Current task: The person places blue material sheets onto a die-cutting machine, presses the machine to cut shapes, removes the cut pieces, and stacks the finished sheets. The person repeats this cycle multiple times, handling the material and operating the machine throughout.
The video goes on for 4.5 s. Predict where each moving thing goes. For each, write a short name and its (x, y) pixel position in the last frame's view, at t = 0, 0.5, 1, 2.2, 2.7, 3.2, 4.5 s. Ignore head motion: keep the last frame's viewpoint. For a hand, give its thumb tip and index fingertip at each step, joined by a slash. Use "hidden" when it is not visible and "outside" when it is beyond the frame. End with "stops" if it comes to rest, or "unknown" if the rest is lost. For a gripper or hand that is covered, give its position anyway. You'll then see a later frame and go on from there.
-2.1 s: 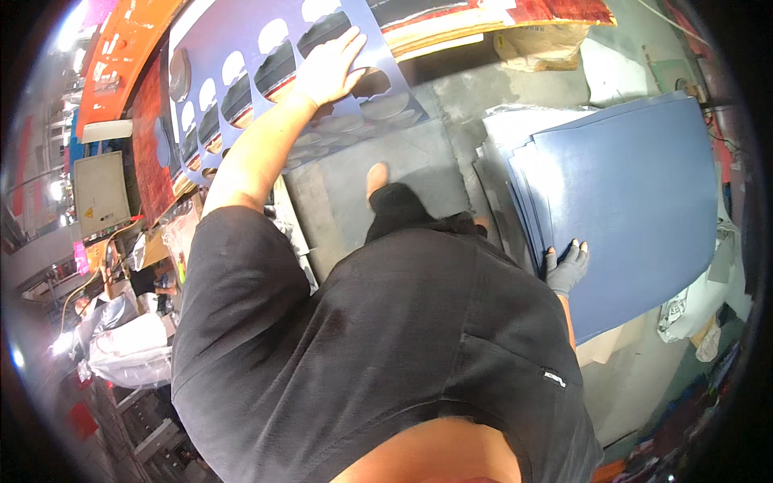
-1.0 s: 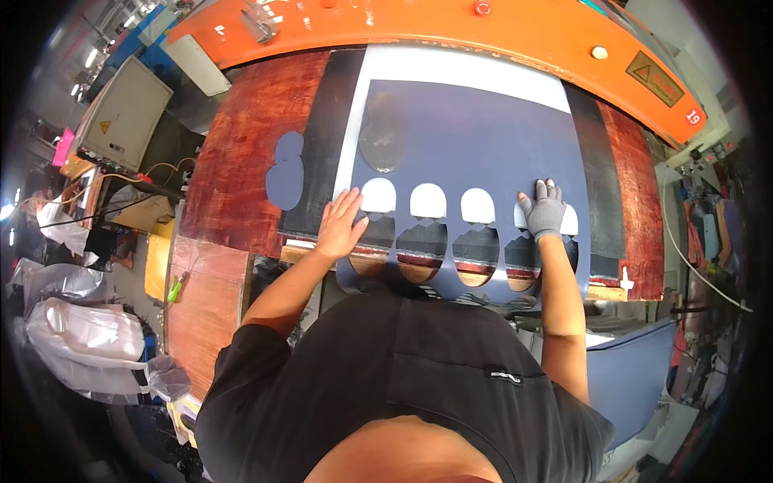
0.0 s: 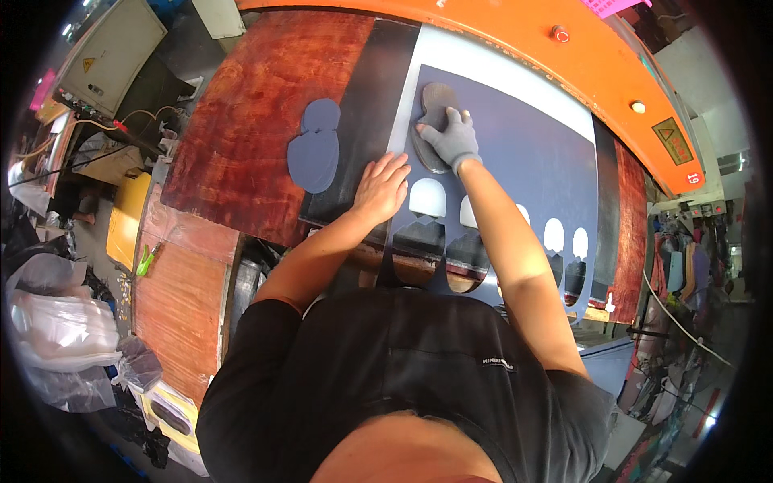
blue sheet with cut-out holes: (507, 191) (508, 193) (495, 191) (488, 111) (505, 120) (508, 111) (501, 186)
sliding wooden press table with cutting board: (465, 169) (465, 169) (465, 169) (488, 112) (490, 113) (494, 108) (486, 161)
left hand: (404, 185)/(407, 168) (406, 186)/(408, 170) (398, 186)/(400, 167) (393, 60)/(381, 63) (392, 61)/(379, 65) (392, 86)/(386, 91) (502, 336)/(518, 332)
right hand: (419, 132)/(449, 111) (413, 135)/(443, 111) (512, 224)/(528, 210) (598, 117)/(593, 119) (547, 124)/(550, 131) (555, 155)/(555, 165) (549, 269)/(550, 277)

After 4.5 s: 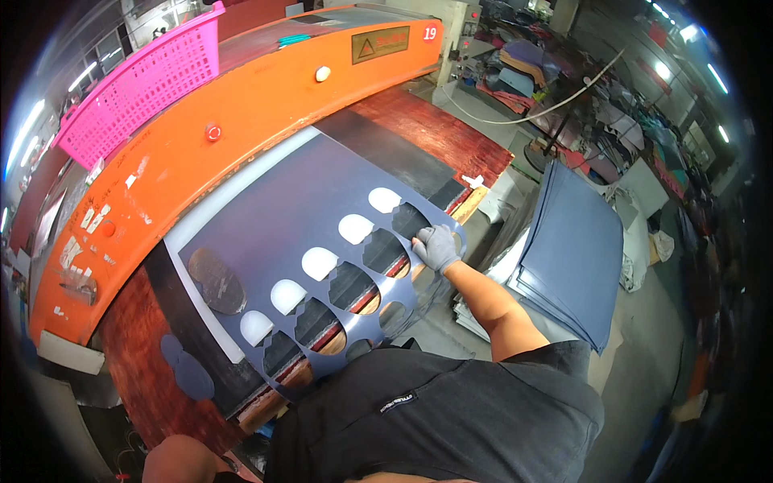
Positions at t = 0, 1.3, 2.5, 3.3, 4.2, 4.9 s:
blue sheet with cut-out holes: (312, 251) (306, 256) (301, 235) (303, 230) (312, 261) (340, 269)
sole-shaped metal cutting die: (216, 280) (216, 280) (218, 252) (245, 244) (245, 247) hidden
sliding wooden press table with cutting board: (296, 242) (280, 264) (266, 267) (266, 267) (299, 271) (328, 268)
left hand: (288, 444)/(280, 440) (266, 351)/(256, 340) (246, 325)/(240, 314) (246, 322)/(239, 312) (264, 360)/(253, 362) (251, 352)/(251, 364)
right hand: (413, 243)/(422, 244) (415, 233)/(417, 229) (219, 265)/(220, 245) (254, 262)/(252, 229) (373, 254)/(373, 251) (402, 192)/(404, 184)

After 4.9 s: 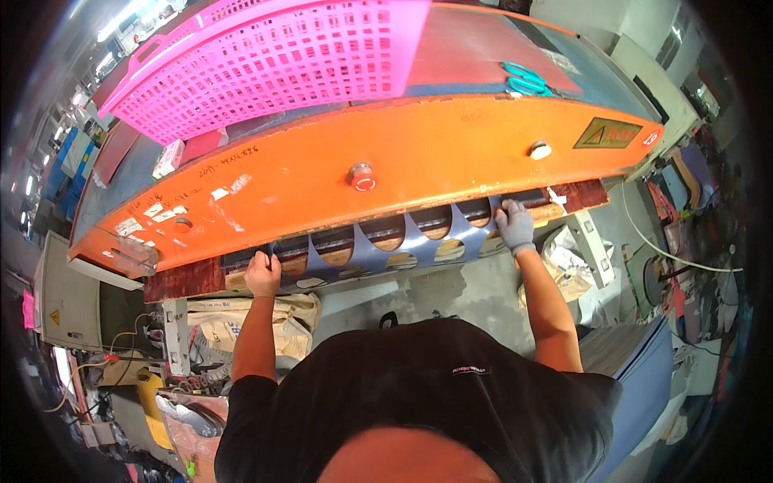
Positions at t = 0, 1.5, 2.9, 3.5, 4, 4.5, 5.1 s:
blue sheet with cut-out holes: (399, 242) (404, 321) (384, 326) (393, 330) (394, 289) (395, 246) (385, 249)
sole-shaped metal cutting die: hidden (341, 274) (390, 266) (386, 260) stops
sliding wooden press table with cutting board: (386, 232) (374, 314) (374, 314) (374, 314) (383, 286) (385, 235) (377, 229)
left hand: (274, 255)/(266, 264) (310, 370)/(298, 354) (309, 366)/(301, 349) (296, 394)/(277, 379) (297, 373)/(285, 367) (277, 267)/(269, 267) (274, 256)/(266, 259)
right hand: (499, 209)/(506, 203) (328, 310)/(343, 271) (388, 302)/(401, 268) (449, 331)/(464, 303) (500, 320)/(506, 311) (520, 154)/(519, 154) (492, 203)/(501, 209)

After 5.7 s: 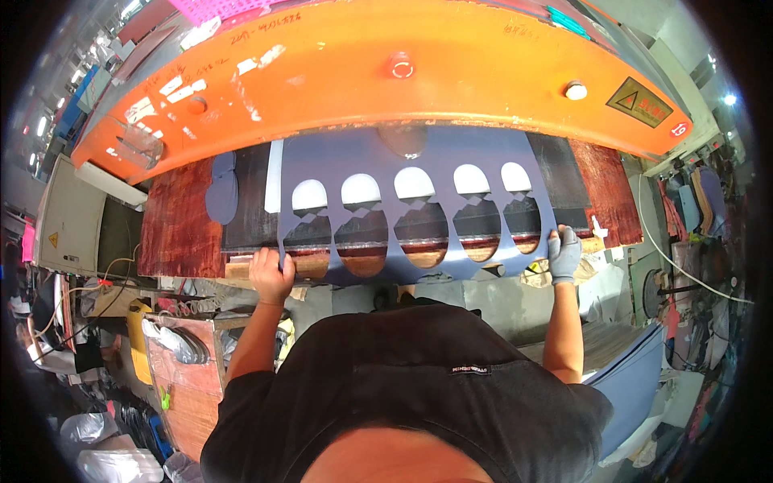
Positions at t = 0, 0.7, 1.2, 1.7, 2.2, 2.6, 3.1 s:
blue sheet with cut-out holes: (411, 199) (396, 263) (403, 265) (410, 266) (405, 223) (401, 212) (412, 188)
sole-shaped metal cutting die: (403, 140) (412, 193) (467, 203) (471, 208) (463, 175) (458, 164) hidden
sliding wooden press table with cutting board: (393, 193) (392, 252) (392, 252) (402, 248) (400, 215) (402, 206) (409, 180)
left hand: (287, 256)/(279, 260) (317, 306)/(307, 285) unknown
right hand: (553, 229)/(560, 227) (398, 224)/(417, 191) (447, 234)/(469, 199) (509, 307)/(524, 293) (469, 222)/(492, 197) (462, 203)/(484, 182) (557, 146)/(550, 145)

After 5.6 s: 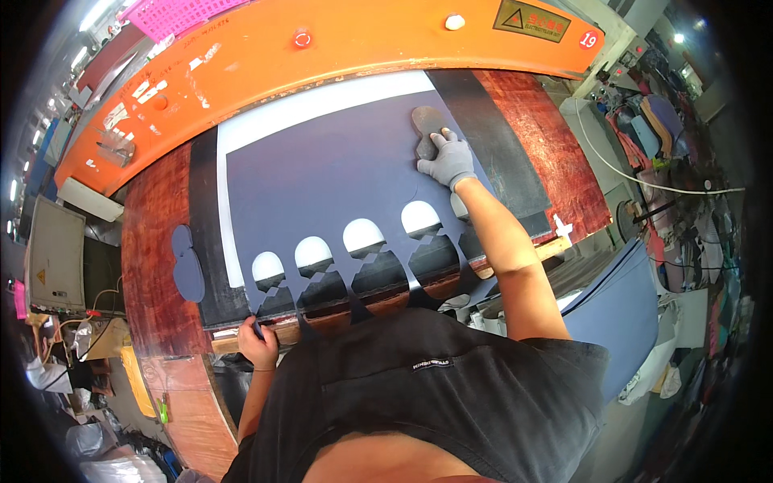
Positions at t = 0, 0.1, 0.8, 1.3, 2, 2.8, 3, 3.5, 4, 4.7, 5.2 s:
blue sheet with cut-out holes: (350, 211) (350, 211) (357, 194) (340, 152) (343, 128) (339, 169) (341, 183) (357, 213) (359, 228) (338, 220) (337, 235)
sole-shaped metal cutting die: (431, 139) (431, 138) (430, 131) (430, 131) (424, 117) (416, 100) (419, 119) (503, 155) (506, 170) stops
sliding wooden press table with cutting board: (350, 199) (350, 199) (350, 189) (340, 160) (338, 149) (345, 174) (343, 183) (352, 192) (346, 199) stops
bunch of blue sole-shaped cut pieces: hidden hidden hidden hidden hidden hidden hidden hidden hidden (253, 237) (299, 118)
left hand: (262, 327)/(252, 318) (262, 327)/(252, 318) (253, 306)/(244, 296) (236, 208)/(234, 200) (228, 164)/(224, 155) (241, 269)/(234, 257) (251, 304)/(243, 292) (263, 338)/(249, 325) (241, 283)/(233, 272) (246, 245)/(257, 255) (243, 254)/(234, 247)
right hand: (421, 166)/(434, 137) (421, 167)/(434, 137) (502, 204)/(509, 198) (458, 36)/(456, 42) (446, 104)/(454, 111) (421, 129)/(439, 105) (410, 142)/(426, 118) (490, 166)/(507, 146) (412, 220)/(424, 193) (267, 259)/(263, 236) (318, 99)/(316, 99)

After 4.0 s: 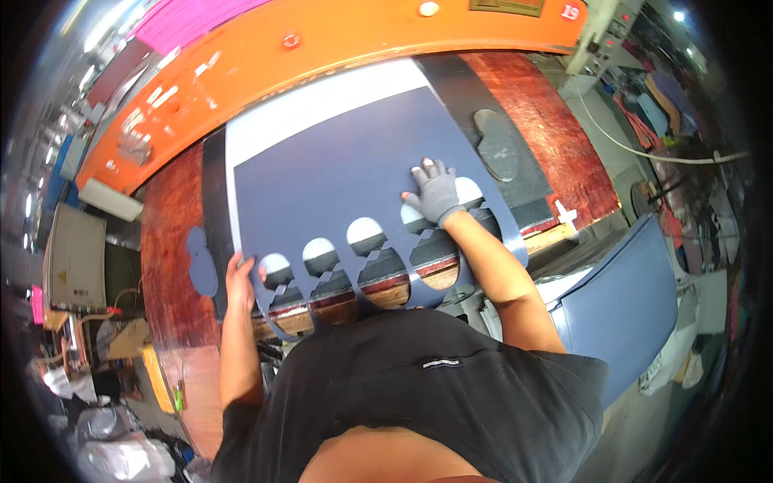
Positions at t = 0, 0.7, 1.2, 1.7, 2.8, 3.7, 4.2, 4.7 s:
blue sheet with cut-out holes: (356, 205) (334, 197) (334, 211) (358, 185) (347, 193) (346, 211) (354, 201) (360, 213)
bunch of blue sole-shaped cut pieces: hidden (258, 216) (292, 107) (295, 188) (298, 112) (340, 177) (342, 179) (375, 99)
left hand: (249, 260)/(242, 252) (252, 225)/(263, 234) (251, 233)/(242, 229) (288, 204)/(296, 204) (303, 151)/(295, 127) (323, 191)/(322, 193) (332, 177)/(341, 183) (327, 181)/(334, 187)
right hand: (406, 196)/(417, 170) (270, 235)/(267, 215) (306, 89)/(306, 90) (302, 213)/(305, 202) (299, 101)/(308, 86) (352, 201)/(343, 191) (350, 214)/(347, 184) (391, 87)/(393, 80)

